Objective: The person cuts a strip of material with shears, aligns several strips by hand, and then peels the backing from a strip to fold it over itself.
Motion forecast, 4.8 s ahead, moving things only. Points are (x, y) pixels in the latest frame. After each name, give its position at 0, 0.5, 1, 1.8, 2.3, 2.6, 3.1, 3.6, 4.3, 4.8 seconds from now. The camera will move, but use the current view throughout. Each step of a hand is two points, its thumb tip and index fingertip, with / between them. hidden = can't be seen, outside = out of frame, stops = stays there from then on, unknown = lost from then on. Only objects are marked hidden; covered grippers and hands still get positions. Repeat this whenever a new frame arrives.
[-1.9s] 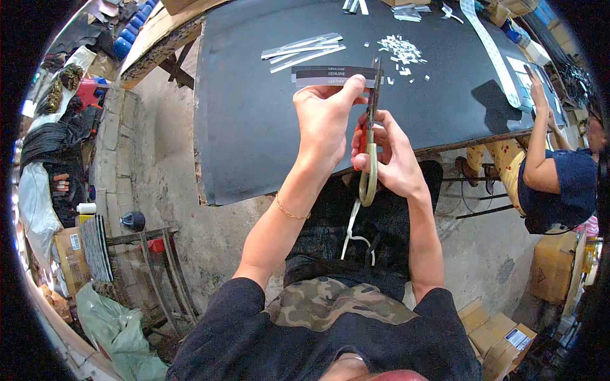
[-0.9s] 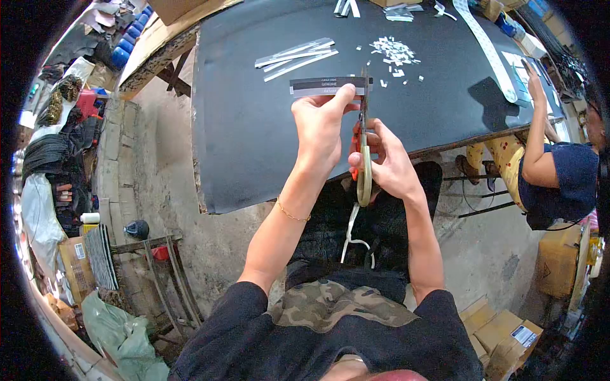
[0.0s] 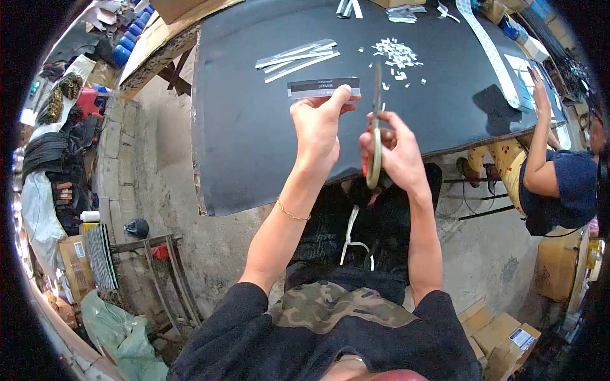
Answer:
shears with orange and pale green handles: (375, 129) (351, 134) (351, 134) (351, 134) (351, 134) (351, 134) (351, 134) (350, 135) (384, 144) (378, 169)
short black printed label strips with white backing: (324, 89) (310, 96) (355, 124) (367, 118) (367, 118) (363, 118) (357, 119) (332, 113) (306, 107) (340, 107)
left hand: (345, 88)/(348, 87) (335, 101)/(337, 96) (360, 150)/(359, 149) (350, 115)/(357, 120) (351, 117)/(355, 123) (346, 116)/(351, 122) (371, 126)/(376, 126) (349, 118)/(355, 120) (327, 108)/(336, 111) (360, 113)/(367, 115)
right hand: (359, 140)/(369, 122) (348, 101)/(348, 87) (353, 113)/(328, 84) (394, 122)/(391, 98) (393, 124)/(389, 109) (389, 123)/(384, 110) (384, 125)/(382, 113) (358, 148)/(359, 124) (363, 175)/(372, 139) (355, 208)/(365, 163)

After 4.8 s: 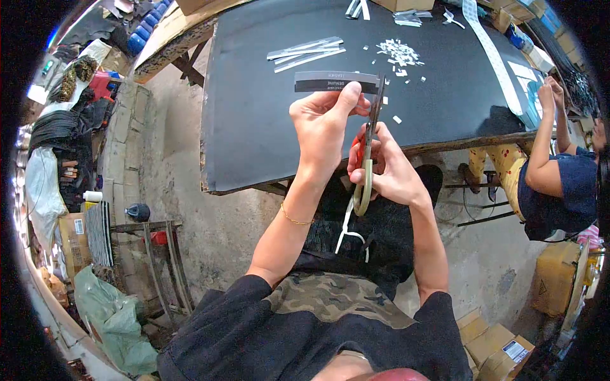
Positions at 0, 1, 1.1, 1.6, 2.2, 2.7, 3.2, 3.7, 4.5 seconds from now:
shears with orange and pale green handles: (370, 143) (367, 143) (368, 143) (367, 143) (366, 142) (366, 141) (367, 132) (367, 125) (303, 112)
short black printed label strips with white backing: (335, 82) (335, 85) (336, 85) (336, 86) (335, 86) (336, 86) (342, 78) (344, 75) (268, 55)
left hand: (353, 88)/(360, 91) (352, 91)/(358, 95) (353, 91)/(358, 95) (352, 92)/(358, 95) (352, 90)/(357, 95) (353, 90)/(358, 93) (355, 82)/(361, 88) (358, 79)/(360, 83) (281, 52)/(286, 54)
right hand: (347, 178)/(359, 139) (346, 176)/(357, 135) (346, 175)/(356, 137) (348, 174)/(357, 137) (350, 170)/(355, 136) (350, 164)/(358, 137) (353, 145)/(361, 131) (356, 134)/(362, 124) (319, 116)/(317, 106)

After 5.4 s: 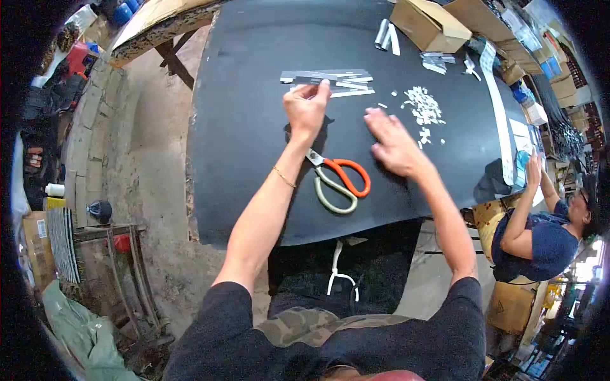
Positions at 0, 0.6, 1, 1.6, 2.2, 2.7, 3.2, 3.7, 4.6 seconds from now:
short black printed label strips with white backing: (313, 79) (320, 80) (328, 83) (342, 92) (344, 89) (354, 99) (366, 121) (367, 130) (380, 112)
left hand: (327, 82)/(329, 90) (330, 84)/(332, 90) (339, 88)/(340, 93) (350, 98)/(349, 104) (353, 97)/(352, 102) (363, 104)/(361, 110) (362, 134)/(357, 134) (362, 143)/(358, 139) (347, 98)/(345, 99)
right hand: (383, 142)/(377, 113) (389, 112)/(397, 92) (419, 124)/(439, 117) (430, 122)/(459, 123) (423, 127)/(450, 121) (409, 125)/(429, 118) (380, 123)/(377, 119) (371, 133)/(370, 130) (382, 111)/(381, 113)

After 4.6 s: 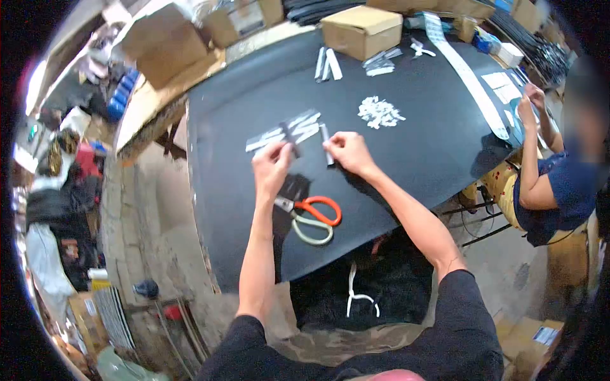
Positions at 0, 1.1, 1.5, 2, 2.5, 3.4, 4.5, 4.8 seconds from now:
short black printed label strips with white backing: (326, 144) (337, 129) (340, 124) (286, 137) (284, 131) (292, 134) (294, 137) (283, 130)
left hand: (289, 147)/(290, 147) (440, 117)/(458, 121) (315, 146)/(329, 131) (276, 125)/(281, 134) (269, 126)/(278, 125) (280, 138)/(284, 133) (285, 139)/(288, 135) (274, 136)/(278, 132)
right hand: (328, 142)/(332, 143) (331, 130)/(333, 132) (337, 123)/(338, 129) (289, 138)/(291, 139) (299, 131)/(298, 125) (303, 129)/(301, 128) (306, 128)/(305, 126) (315, 114)/(317, 106)

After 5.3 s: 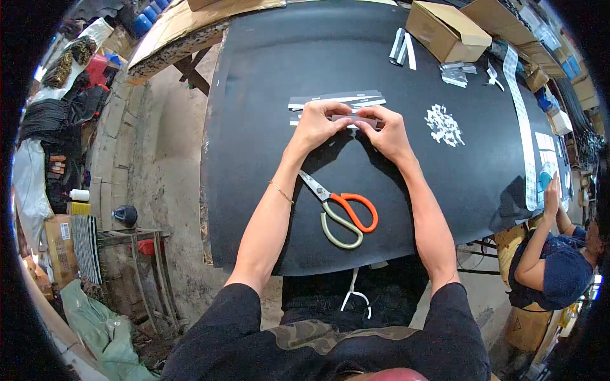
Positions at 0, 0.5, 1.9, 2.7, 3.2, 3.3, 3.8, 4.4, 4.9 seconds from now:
short black printed label strips with white backing: (355, 120) (356, 116) (360, 118) (350, 111) (360, 114) (362, 110) (342, 143) stops
left hand: (349, 119)/(348, 112) (344, 113)/(346, 110) (348, 116)/(348, 110) (348, 112)/(347, 104) (346, 111)/(345, 108) (341, 107)/(340, 105) (301, 87)/(301, 87) (314, 103)/(309, 92) (322, 115)/(324, 109)
right hand: (360, 122)/(360, 113) (369, 116)/(370, 112) (374, 112)/(376, 109) (373, 112)/(372, 106) (375, 110)/(378, 108) (383, 107)/(385, 105) (358, 137)/(359, 132) (376, 122)/(380, 109) (373, 126)/(377, 120)

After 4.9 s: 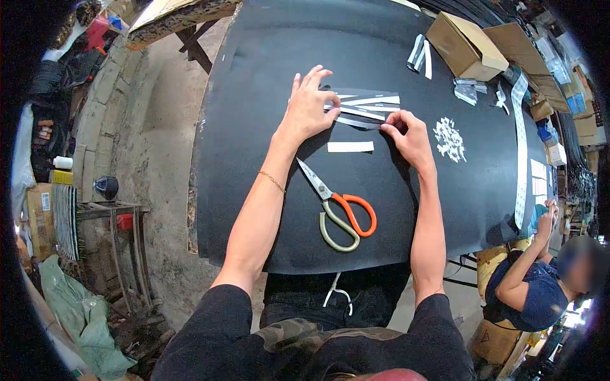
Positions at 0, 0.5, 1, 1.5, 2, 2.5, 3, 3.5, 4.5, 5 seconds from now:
bunch of long white and clear strips: (350, 109) (352, 108) (357, 110) (360, 115) (357, 119) (360, 116) (361, 107) (361, 106) (356, 110) (358, 112)
left hand: (334, 109)/(337, 104) (343, 109)/(343, 97) (347, 113)/(347, 103) (350, 121)/(350, 110) (353, 127)/(355, 115) (354, 119)/(355, 113) (349, 106)/(350, 104) (344, 103)/(341, 100) (334, 91)/(330, 82) (344, 110)/(342, 101)
right hand: (385, 129)/(389, 124) (379, 123)/(384, 114) (380, 124)/(383, 107) (380, 127)/(384, 115) (380, 129)/(383, 120) (381, 129)/(385, 124) (391, 118)/(392, 112) (394, 115)/(396, 110) (396, 116)/(397, 110) (378, 128)/(385, 113)

